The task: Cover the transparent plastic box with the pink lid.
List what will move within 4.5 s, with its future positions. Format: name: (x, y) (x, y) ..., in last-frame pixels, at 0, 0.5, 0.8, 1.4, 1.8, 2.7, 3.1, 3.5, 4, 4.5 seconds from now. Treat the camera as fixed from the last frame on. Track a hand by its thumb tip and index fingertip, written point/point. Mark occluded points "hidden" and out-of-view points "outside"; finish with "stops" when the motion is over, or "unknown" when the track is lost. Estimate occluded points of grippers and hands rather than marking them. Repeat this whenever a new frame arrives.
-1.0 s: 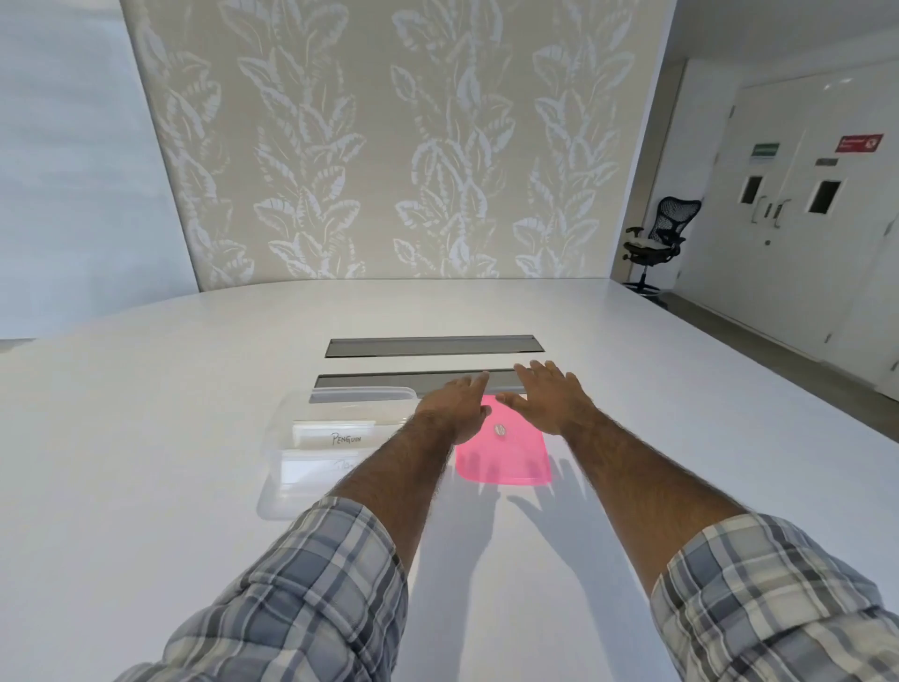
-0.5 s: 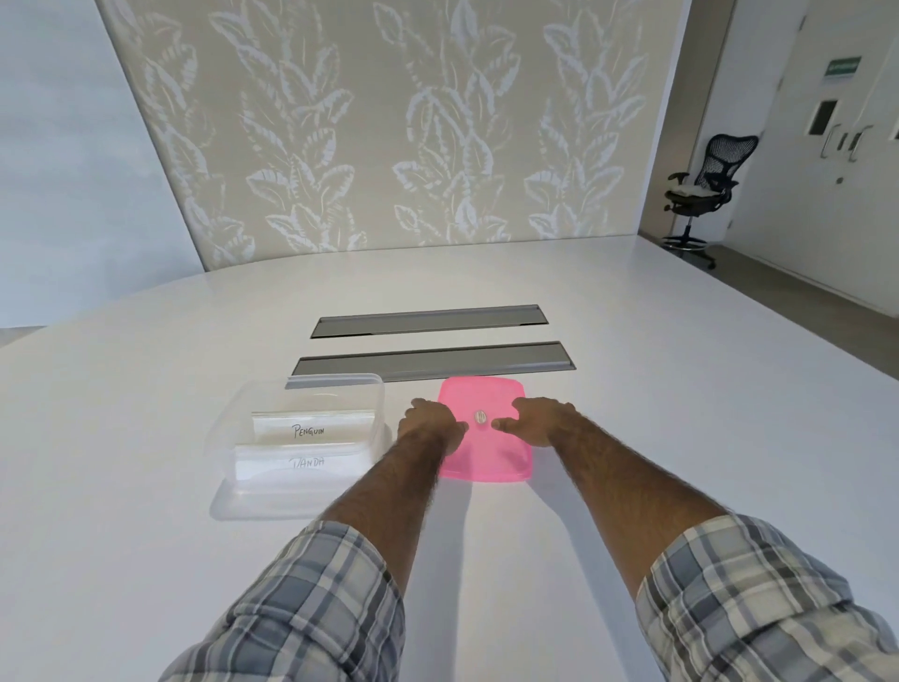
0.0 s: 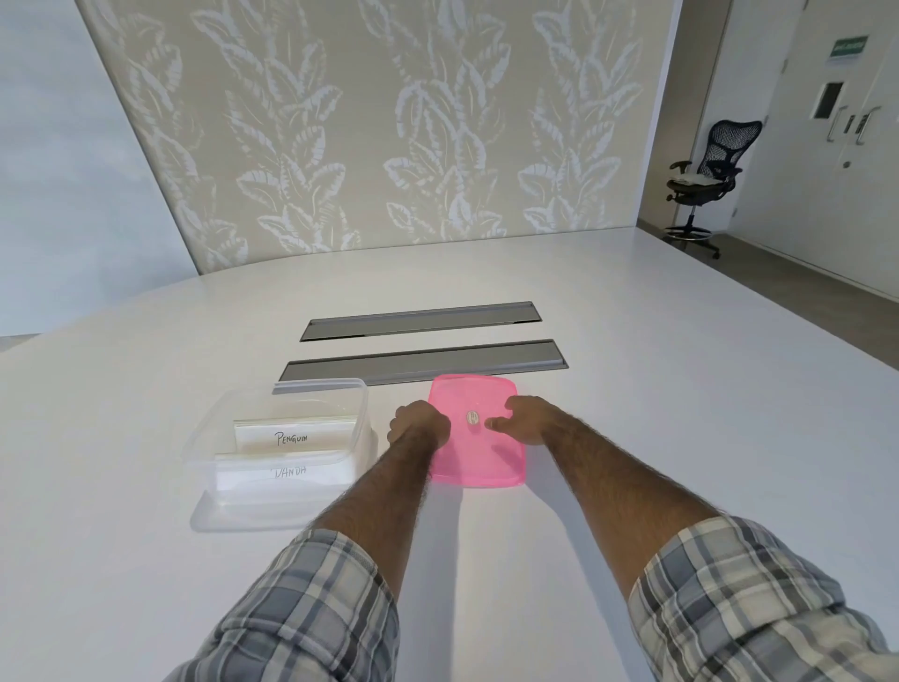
pink plastic lid: (475, 427) (471, 401) (439, 387) (299, 350) (237, 389) (251, 420) (261, 419) (272, 419) (275, 418) (280, 417)
left hand: (435, 423)/(422, 422) (425, 382)/(431, 365) (393, 357)/(409, 340) (221, 330)/(225, 342) (167, 371)/(167, 378) (189, 401)/(194, 406) (197, 399)/(194, 415) (201, 403)/(215, 404) (215, 392)/(232, 384) (240, 378)/(234, 384)
right hand: (486, 419)/(509, 404) (481, 387)/(511, 377) (468, 346)/(493, 343) (374, 321)/(390, 333) (322, 371)/(352, 380) (324, 396)/(352, 402) (336, 395)/(359, 401) (340, 380)/(368, 389) (345, 374)/(370, 381) (352, 376)/(364, 377)

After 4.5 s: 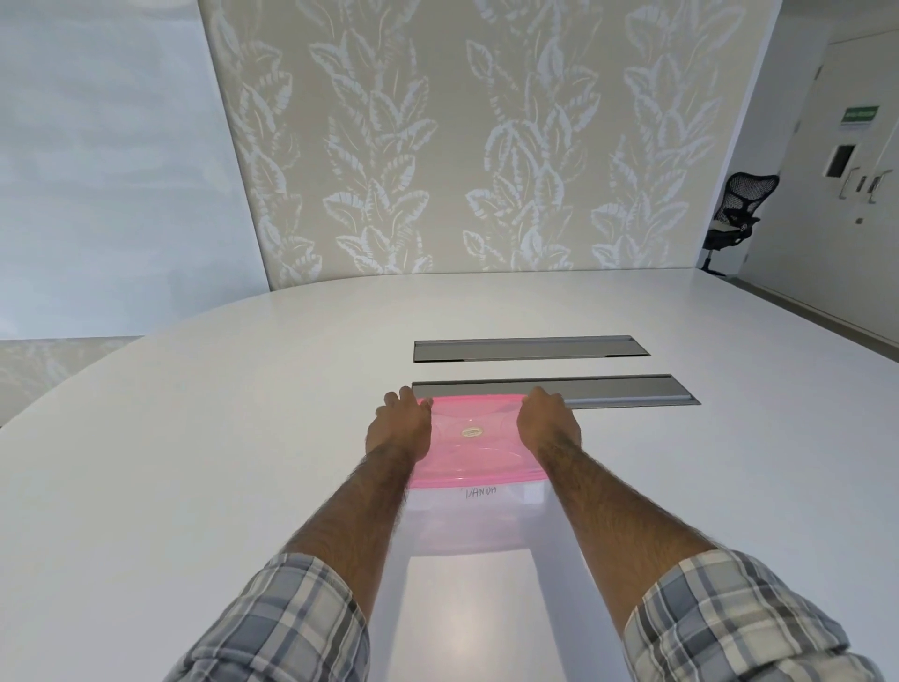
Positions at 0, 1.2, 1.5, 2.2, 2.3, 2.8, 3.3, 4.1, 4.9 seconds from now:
left hand: (425, 399)/(407, 404) (452, 403)/(431, 375) (441, 403)/(428, 405) (408, 397)/(408, 401) (403, 401)/(402, 403) (404, 401)/(404, 404) (408, 380)/(401, 401) (458, 420)/(430, 397) (460, 428)/(436, 400)
right hand: (534, 403)/(537, 404) (532, 396)/(527, 408) (528, 392)/(522, 399) (500, 371)/(511, 396) (501, 362)/(511, 392) (501, 382)/(512, 400) (509, 380)/(511, 393) (472, 416)/(498, 397) (486, 426)/(508, 399)

